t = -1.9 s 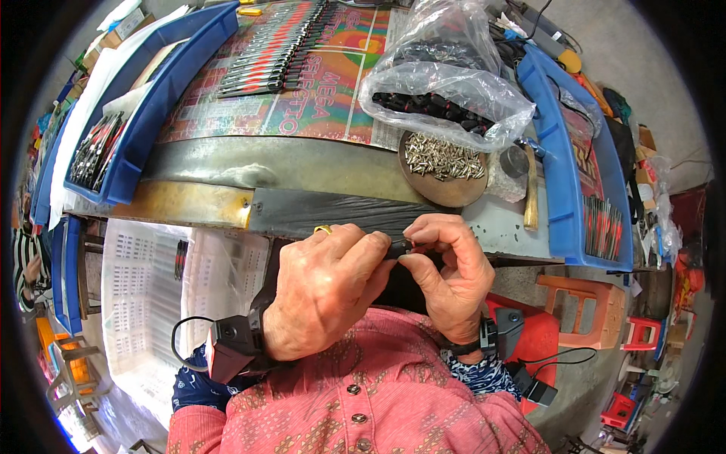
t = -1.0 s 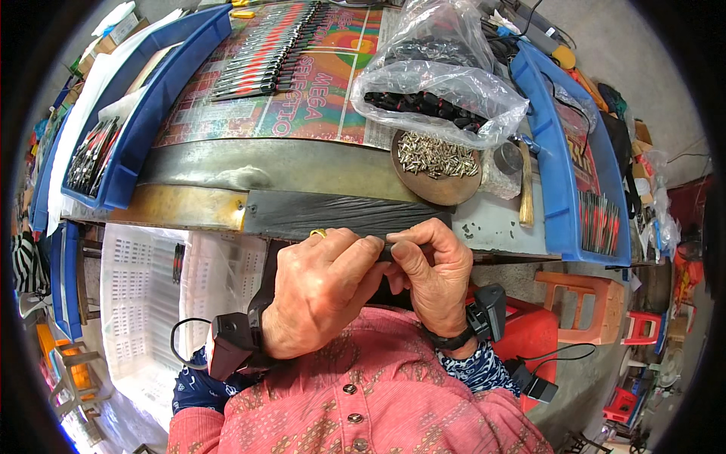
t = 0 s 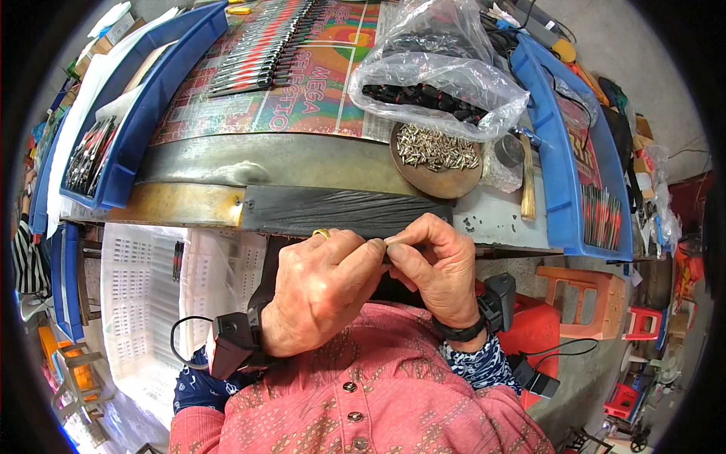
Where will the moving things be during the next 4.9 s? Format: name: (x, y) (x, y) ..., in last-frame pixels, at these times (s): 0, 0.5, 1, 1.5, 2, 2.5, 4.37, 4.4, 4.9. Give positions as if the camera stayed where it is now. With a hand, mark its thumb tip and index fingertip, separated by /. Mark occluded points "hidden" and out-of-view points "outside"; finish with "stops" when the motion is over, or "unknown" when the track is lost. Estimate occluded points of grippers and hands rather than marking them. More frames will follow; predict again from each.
right hand: (389, 245)/(389, 244) (406, 247)/(388, 245) (398, 246)/(386, 236) (384, 248)/(381, 242) (386, 245)/(382, 242) (389, 245)/(386, 243) (391, 247)/(385, 250) stops

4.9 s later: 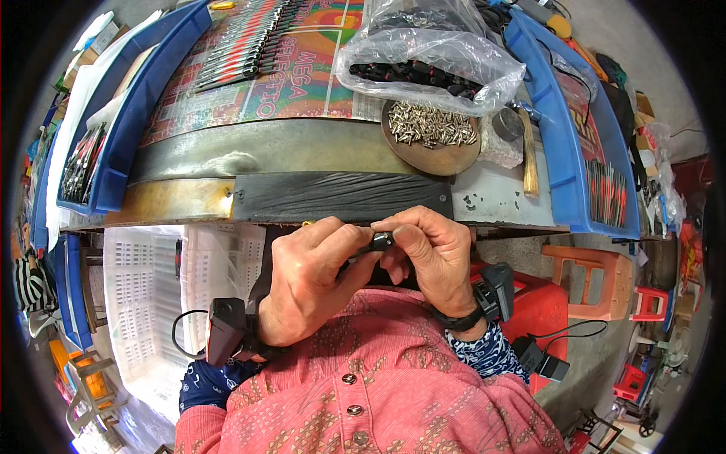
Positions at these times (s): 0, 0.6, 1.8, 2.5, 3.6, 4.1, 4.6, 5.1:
assembled red and grey drawing compass with black head: (375, 242) (376, 245) (379, 238) (287, 144) (249, 88) (223, 91) stops
left hand: (366, 255)/(367, 237) (370, 258)/(374, 242) (371, 255)/(371, 241) (285, 157)/(279, 129) (234, 94)/(243, 79) (123, 125)/(124, 117) (108, 156)/(106, 157) (96, 159)/(91, 159)
right hand: (391, 232)/(375, 227) (381, 235)/(381, 234) (389, 230)/(384, 229) (422, 205)/(424, 178) (441, 192)/(438, 186) (447, 185)/(441, 183) (442, 185)/(438, 182) (489, 187)/(491, 184)

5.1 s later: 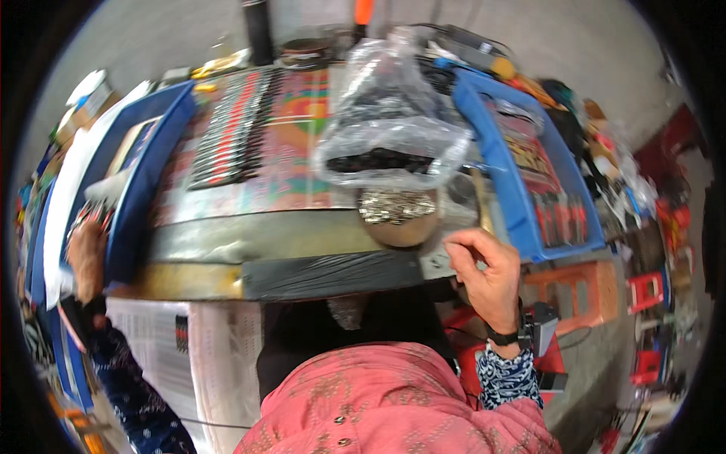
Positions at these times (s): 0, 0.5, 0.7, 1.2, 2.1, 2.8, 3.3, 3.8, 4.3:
metal compass leg with red grip: hidden hidden (93, 214) (183, 246) (301, 301) (356, 322) (356, 316) (356, 302) (352, 297)
metal compass leg with red grip: hidden hidden hidden (533, 211) (474, 278) (366, 321) (365, 317) (364, 303) (360, 298)
left hand: (98, 230)/(93, 229) (81, 222)/(78, 211) (91, 222)/(89, 208) (186, 240)/(174, 233) (331, 304)/(329, 291) (359, 317)/(359, 310) (358, 314)/(358, 307) (356, 301)/(358, 297) (353, 297)/(354, 293)
right hand: (448, 247)/(449, 244) (551, 197)/(551, 196) (538, 203)/(535, 190) (531, 206)/(535, 190) (464, 270)/(473, 259) (353, 337)/(351, 280) (354, 336)/(351, 278) (354, 326)/(351, 269) (349, 324)/(346, 263)

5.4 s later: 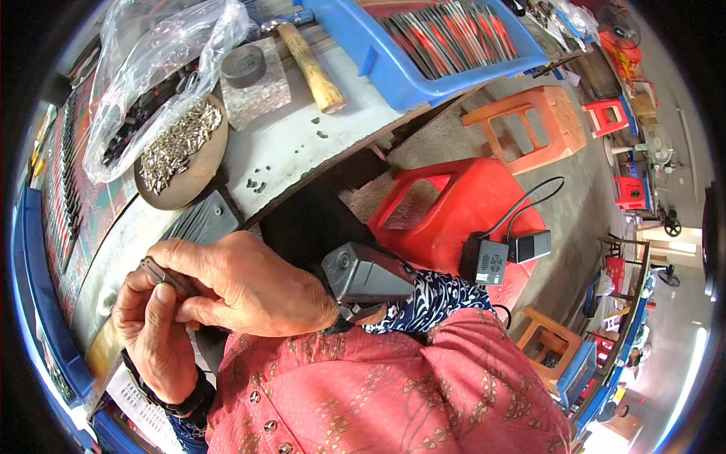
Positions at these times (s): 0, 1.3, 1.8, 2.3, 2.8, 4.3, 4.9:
metal compass leg with red grip: (168, 284) (150, 275) (159, 252) (155, 264) (150, 290) (171, 341) (177, 336)
metal compass leg with red grip: (176, 280) (152, 273) (160, 248) (155, 263) (151, 289) (175, 342) (181, 337)
left hand: (159, 286)/(164, 281) (139, 291)/(144, 280) (161, 272)/(150, 266) (166, 289)/(162, 278) (163, 309)/(157, 301) (164, 331)/(162, 323) (168, 329)/(168, 319)
right hand: (183, 315)/(161, 264) (179, 312)/(148, 249) (184, 330)/(146, 236) (181, 345)/(160, 236) (225, 329)/(163, 239) (230, 324)/(179, 296) (226, 322)/(182, 306)

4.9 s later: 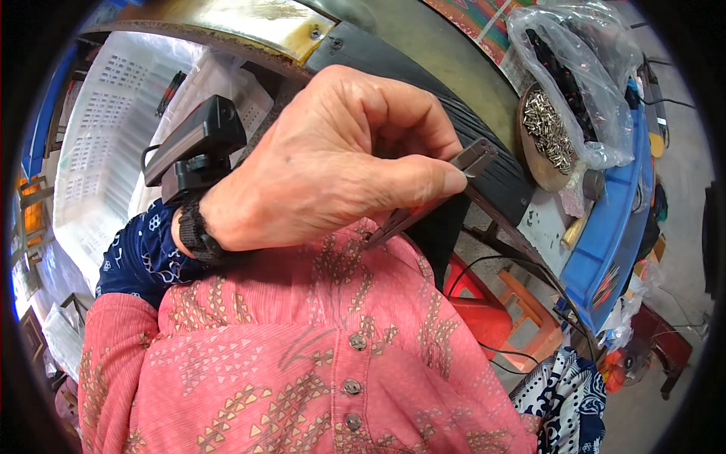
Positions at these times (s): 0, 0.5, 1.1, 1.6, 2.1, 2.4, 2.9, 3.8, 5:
metal compass leg with red grip: (427, 195) (425, 176) (423, 180) (435, 204) (432, 218) (429, 237) (453, 200) (468, 156) (445, 142)
metal compass leg with red grip: (432, 204) (432, 186) (429, 188) (440, 212) (437, 226) (432, 246) (452, 209) (466, 166) (443, 152)
left hand: (450, 189)/(447, 177) (454, 169)/(450, 156) (452, 168)/(442, 169) (455, 193)/(451, 190) (459, 212)/(453, 206) (444, 242)/(443, 230) (454, 216)/(457, 191) (455, 172)/(475, 154) (440, 162)/(448, 138)
right hand: (443, 244)/(454, 188) (448, 249)/(448, 201) (564, 394)/(605, 394) (426, 215)/(477, 151) (458, 211)/(473, 156) (467, 231)/(467, 198) (481, 211)/(488, 189) (591, 158)/(599, 151) (582, 122)/(593, 120)

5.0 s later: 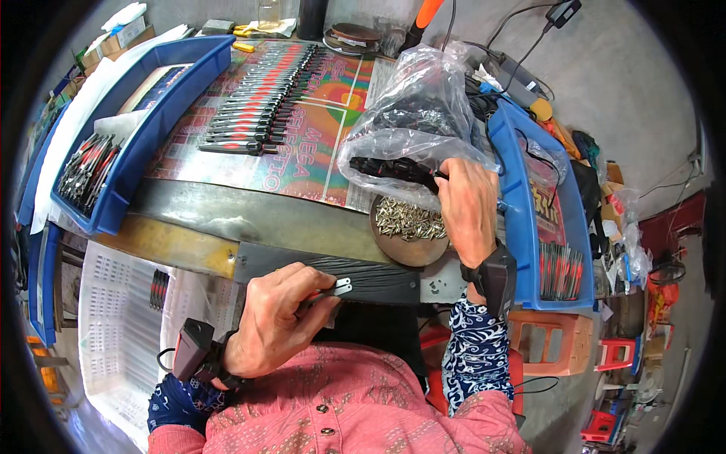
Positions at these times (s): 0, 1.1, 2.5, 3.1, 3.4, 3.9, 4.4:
metal compass leg with red grip: (327, 287) (344, 318) (348, 326) (347, 328) (350, 332) (342, 338) (338, 344)
metal compass leg with red grip: (329, 294) (347, 325) (349, 332) (349, 333) (351, 337) (343, 342) (339, 348)
black plastic compass head: (440, 176) (390, 316) (371, 322) (365, 325) (360, 332) (359, 335) (355, 342)
left hand: (332, 299)/(325, 286) (344, 331)/(347, 316) (338, 340)/(341, 324) (341, 341)/(343, 328) (340, 346)/(345, 330) (341, 349)/(343, 332) (339, 356)/(339, 337)
right hand: (441, 180)/(447, 172) (377, 327)/(381, 301) (376, 314)/(370, 307) (372, 310)/(363, 315) (361, 319)/(355, 322) (356, 342)/(356, 323) (357, 346)/(354, 331)

